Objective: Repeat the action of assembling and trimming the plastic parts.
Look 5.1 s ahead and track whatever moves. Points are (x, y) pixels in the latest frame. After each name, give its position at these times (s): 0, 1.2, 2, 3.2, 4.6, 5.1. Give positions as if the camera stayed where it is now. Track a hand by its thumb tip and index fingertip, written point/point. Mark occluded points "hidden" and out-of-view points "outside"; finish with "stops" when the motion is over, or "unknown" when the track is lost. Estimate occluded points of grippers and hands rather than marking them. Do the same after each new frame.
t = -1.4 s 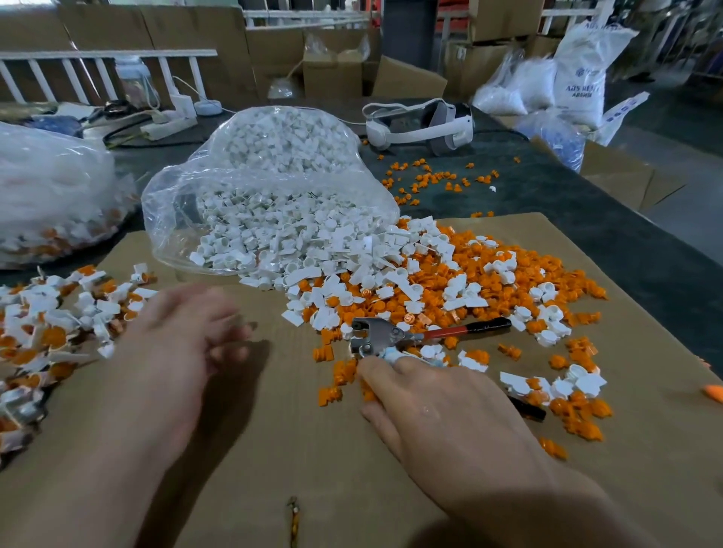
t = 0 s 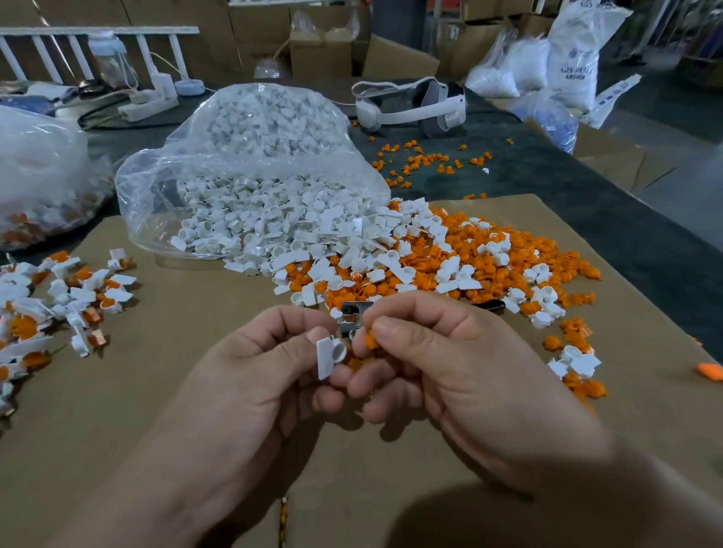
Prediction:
white plastic clip housing: (330, 355) (331, 332) (341, 328) (332, 334) hidden hidden
orange plastic insert: (372, 339) (373, 324) (372, 342) (359, 337) (352, 343) (354, 341)
left hand: (328, 344)/(339, 334) (343, 354)/(330, 353) (368, 367)/(355, 350) (337, 361)/(340, 321) unknown
right hand: (374, 325)/(354, 330) (375, 326)/(354, 327) (364, 340)/(359, 361) (371, 336)/(358, 357) (354, 356)/(336, 355) (352, 346)/(337, 341)

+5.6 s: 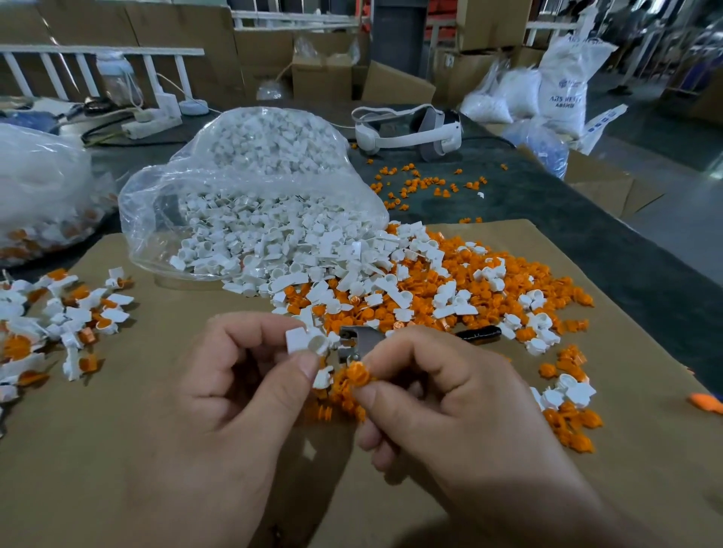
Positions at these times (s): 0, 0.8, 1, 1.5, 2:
white plastic clip housing: (306, 341) (305, 340) (304, 341) (313, 362) (296, 355)
left hand: (326, 368)/(317, 356) (305, 361)/(297, 325) (304, 356)/(294, 330) (316, 361)/(317, 362) (294, 361)/(298, 368)
right hand: (356, 384)/(357, 386) (406, 281)/(416, 227) (342, 417)/(358, 352) (350, 403)/(353, 384) (370, 400)/(363, 393)

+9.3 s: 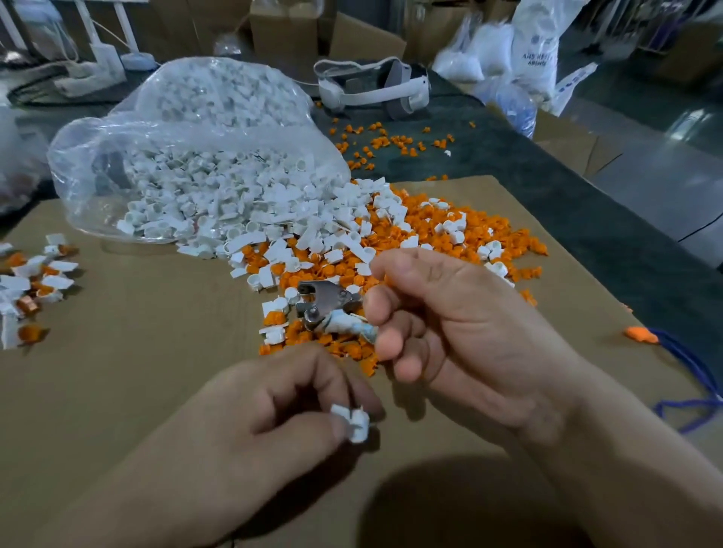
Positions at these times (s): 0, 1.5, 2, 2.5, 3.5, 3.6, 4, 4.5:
white plastic clip housing: (351, 421) (301, 324) (290, 317) (280, 311) (304, 323) (302, 320) (310, 323) (307, 327)
orange plastic insert: hidden hidden hidden hidden (341, 318) (340, 323) (346, 325) (327, 335)
left hand: (359, 464)/(368, 457) (298, 342)/(303, 329) unknown
right hand: (381, 262)/(362, 271) (353, 313)/(342, 323) (359, 227)/(360, 197) (321, 368)/(341, 333) (347, 314)/(331, 311) (345, 315)/(324, 311) (349, 312)/(318, 309) (329, 339)/(322, 345)

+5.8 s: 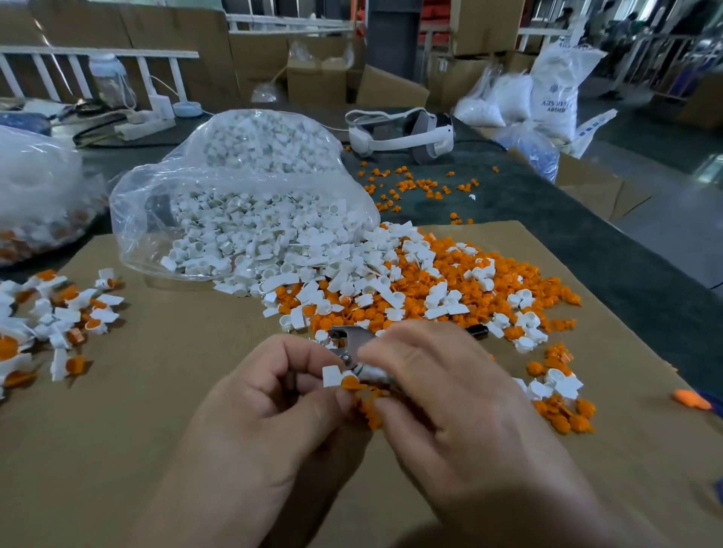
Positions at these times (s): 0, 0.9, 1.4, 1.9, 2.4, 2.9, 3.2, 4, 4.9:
metal pliers with red and black handles: (364, 348) (391, 358) (419, 303) (394, 371) (396, 370) (397, 374) (399, 374) (399, 376) (389, 360)
white plastic clip housing: (337, 376) (322, 367) (311, 355) (309, 348) (308, 349) (319, 356) (321, 356) (311, 355) (352, 394)
orange plastic insert: (350, 383) (335, 373) (323, 361) (322, 355) (323, 356) (331, 364) (333, 365) (325, 364) (369, 396)
left hand: (353, 417)/(344, 375) (355, 390)/(330, 366) (326, 384)/(316, 352) (322, 371)/(321, 352) (315, 374)/(311, 341) (332, 374)/(337, 375) (329, 371)/(328, 359) (315, 373)/(318, 355) (382, 454)/(356, 369)
right hand: (378, 390)/(358, 348) (396, 390)/(395, 331) (438, 361)/(422, 297) (427, 408)/(393, 360) (431, 408)/(399, 360) (430, 412)/(393, 367) (417, 408)/(398, 370) (380, 416)/(404, 386) (373, 394)/(372, 386)

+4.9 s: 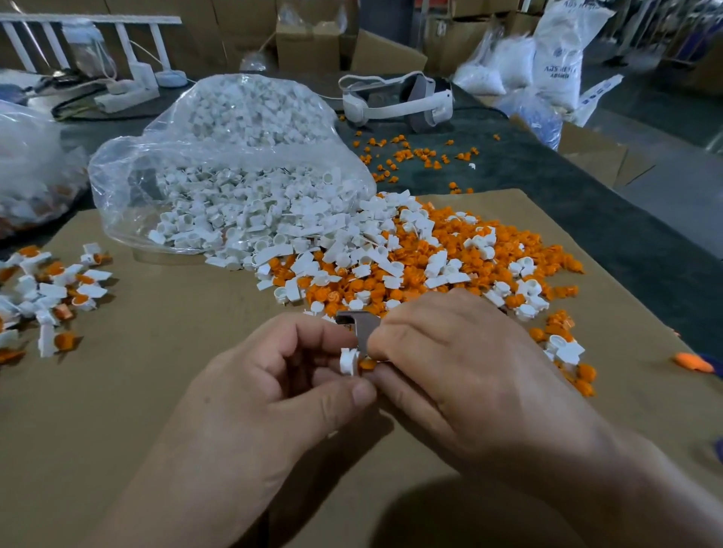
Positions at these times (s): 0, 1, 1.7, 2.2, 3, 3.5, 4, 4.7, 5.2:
white plastic clip housing: (349, 362) (363, 376) (209, 291) (144, 323) (31, 378) stops
orange plastic insert: (367, 364) (379, 369) (212, 275) (142, 312) (18, 376) stops
orange plastic insert: hidden hidden hidden hidden hidden hidden hidden (352, 368) (376, 341)
left hand: (381, 421)/(353, 338) (381, 402)/(369, 339) (198, 254)/(196, 321) (170, 263)/(188, 271) (312, 370)/(331, 342) (313, 345)/(319, 327) (285, 332)/(274, 287) (334, 326)/(314, 313) (330, 358)/(303, 345)
right hand: (371, 363)/(370, 355) (377, 366)/(379, 387) (356, 409)/(367, 408) (360, 391)/(361, 379) (303, 387)/(315, 350) (329, 374)/(334, 365) (366, 355)/(352, 367) (347, 338)/(336, 341) (366, 308)/(345, 318)

